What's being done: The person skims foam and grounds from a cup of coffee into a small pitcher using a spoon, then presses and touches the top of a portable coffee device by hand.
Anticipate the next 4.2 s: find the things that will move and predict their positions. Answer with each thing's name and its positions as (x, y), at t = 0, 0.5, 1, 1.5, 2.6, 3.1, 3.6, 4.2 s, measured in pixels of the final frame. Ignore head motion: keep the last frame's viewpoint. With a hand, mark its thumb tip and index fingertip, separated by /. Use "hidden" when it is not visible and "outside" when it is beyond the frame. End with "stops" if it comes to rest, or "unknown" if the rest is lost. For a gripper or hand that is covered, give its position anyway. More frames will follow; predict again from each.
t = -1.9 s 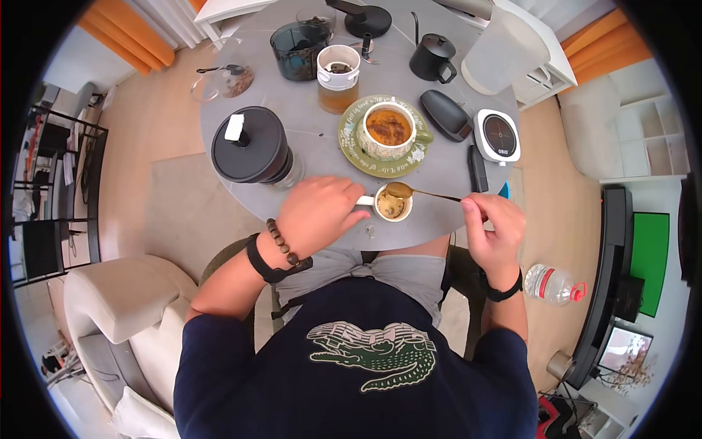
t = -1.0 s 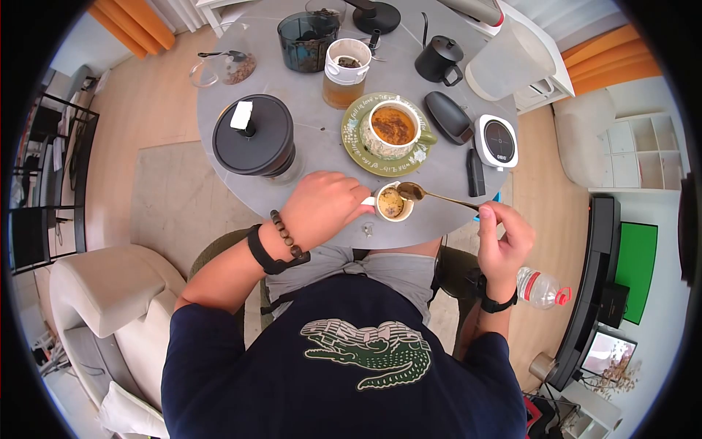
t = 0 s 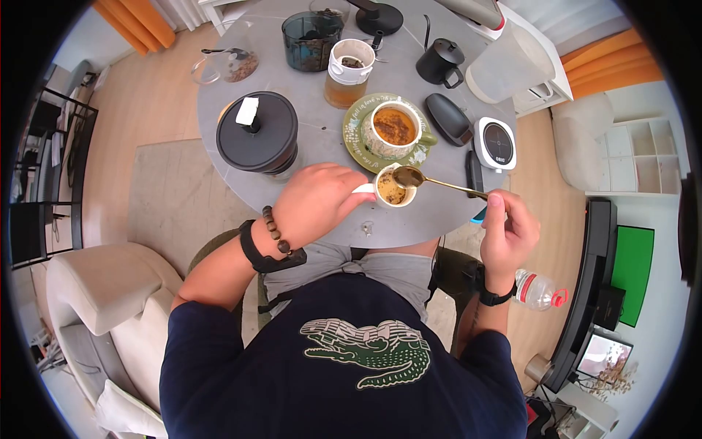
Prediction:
gold long-handled spoon: (441, 183) (435, 121) (424, 122) (419, 129) (432, 144) (444, 140) (428, 117) (425, 128)
small white pitcher: (394, 187) (389, 177) (386, 172) (385, 169) hidden (385, 166) stops
left hand: (366, 199)/(361, 187) (365, 189)/(359, 182) stops
right hand: (489, 193)/(488, 195) (478, 129)/(476, 134) (462, 120)/(461, 129) (456, 120)/(453, 133) (480, 135)/(471, 152) (488, 145)/(483, 150) (463, 120)/(462, 127) (451, 131)/(450, 142)

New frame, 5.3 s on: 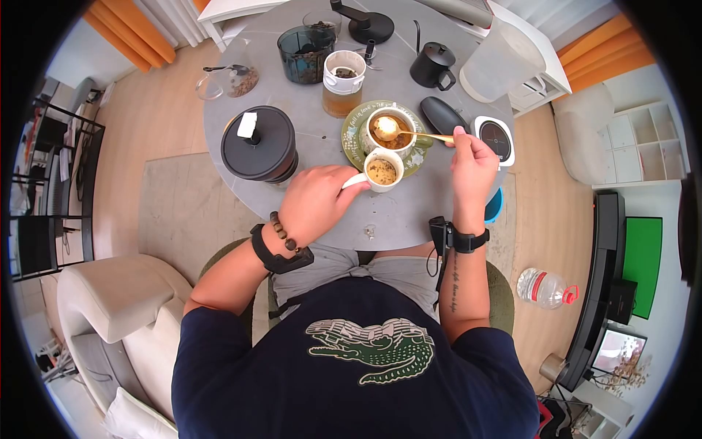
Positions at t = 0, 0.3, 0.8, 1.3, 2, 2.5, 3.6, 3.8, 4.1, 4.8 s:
gold long-handled spoon: (417, 134) (429, 143) (439, 128) (416, 130) (419, 133) (431, 145) (422, 127) (417, 129) stops
right hand: (458, 126)/(446, 142) (475, 139)/(465, 155) (478, 135)/(476, 143) (451, 122)/(452, 133) (457, 119)/(448, 136) (477, 129)/(468, 150) (458, 122)/(458, 133) (453, 121)/(453, 133) (449, 120)/(445, 134) (453, 118)/(444, 135)

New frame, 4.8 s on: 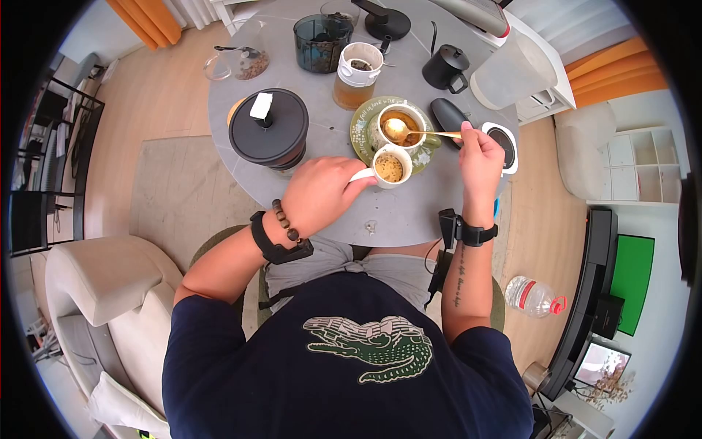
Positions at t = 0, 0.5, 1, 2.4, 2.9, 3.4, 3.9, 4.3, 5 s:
gold long-handled spoon: (426, 133) (437, 146) (452, 138) (428, 133) (440, 139) (435, 156) (441, 123) (423, 129) (431, 133)
right hand: (464, 122)/(454, 138) (483, 137)/(473, 155) (494, 144)/(486, 151) (465, 122)/(454, 138) (484, 126)/(473, 146) (479, 147)/(474, 161) (479, 126)/(473, 134) (461, 122)/(458, 137) (472, 122)/(461, 139)

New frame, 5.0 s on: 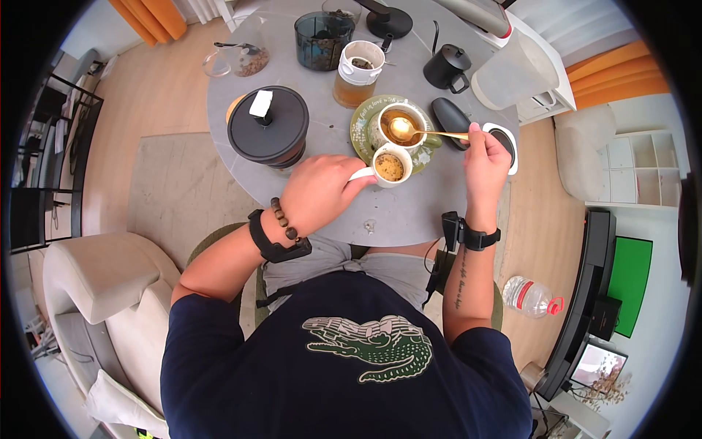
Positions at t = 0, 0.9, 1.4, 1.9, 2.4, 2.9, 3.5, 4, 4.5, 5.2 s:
gold long-handled spoon: (432, 133) (447, 148) (431, 122) (422, 133) (431, 132) (438, 152) (447, 135) (424, 127) (423, 134) (435, 149)
right hand: (473, 122)/(462, 140) (491, 151)/(482, 159) (468, 125)/(467, 130) (458, 122)/(453, 136) (472, 121)/(461, 139) (487, 139)/(475, 159) (492, 140)/(482, 149) (463, 124)/(460, 134) (464, 123)/(453, 141) (481, 138)/(471, 156)

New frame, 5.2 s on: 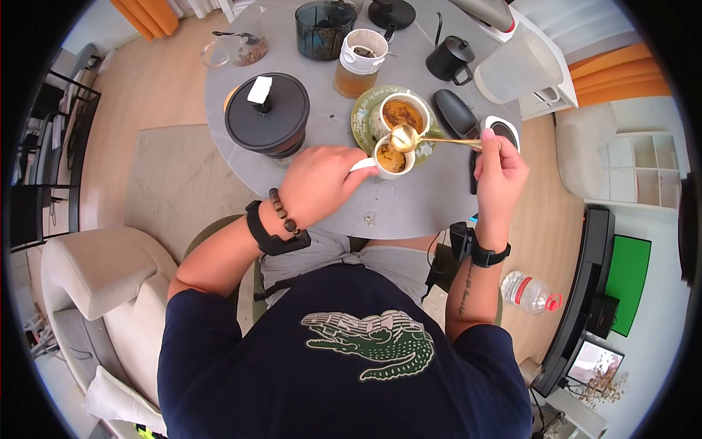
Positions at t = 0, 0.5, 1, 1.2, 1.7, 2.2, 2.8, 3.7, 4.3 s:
gold long-handled spoon: (438, 140) (446, 132) (430, 117) (426, 121) (425, 125) (434, 125) (440, 143) (435, 119) (426, 123)
right hand: (486, 130)/(474, 148) (490, 135)/(481, 145) (468, 117)/(465, 127) (466, 115)/(460, 128) (462, 116)/(454, 130) (474, 114)/(462, 132) (484, 137)/(476, 153) (469, 120)/(468, 126) (450, 115)/(450, 128)

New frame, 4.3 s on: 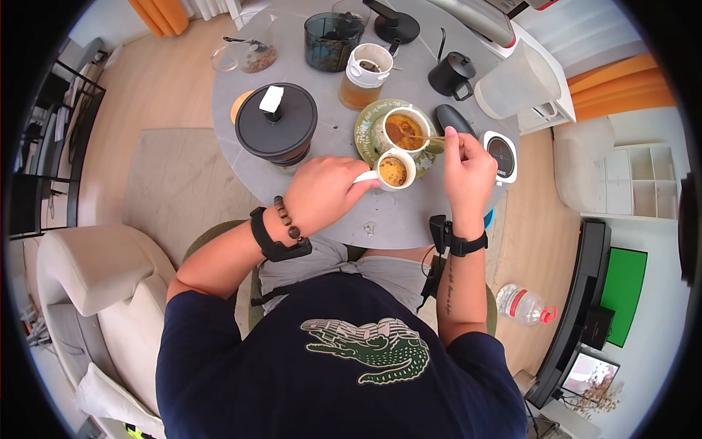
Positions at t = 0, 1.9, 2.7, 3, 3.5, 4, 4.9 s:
gold long-handled spoon: (427, 137) (433, 135) (435, 132) (431, 134) (426, 135) (438, 136) (456, 130)
right hand: (450, 130)/(450, 143) (456, 131)/(461, 139) (463, 125)/(463, 138) (457, 125)/(457, 139) (461, 125)/(453, 141) (475, 125)/(464, 141) (494, 138)/(489, 144)

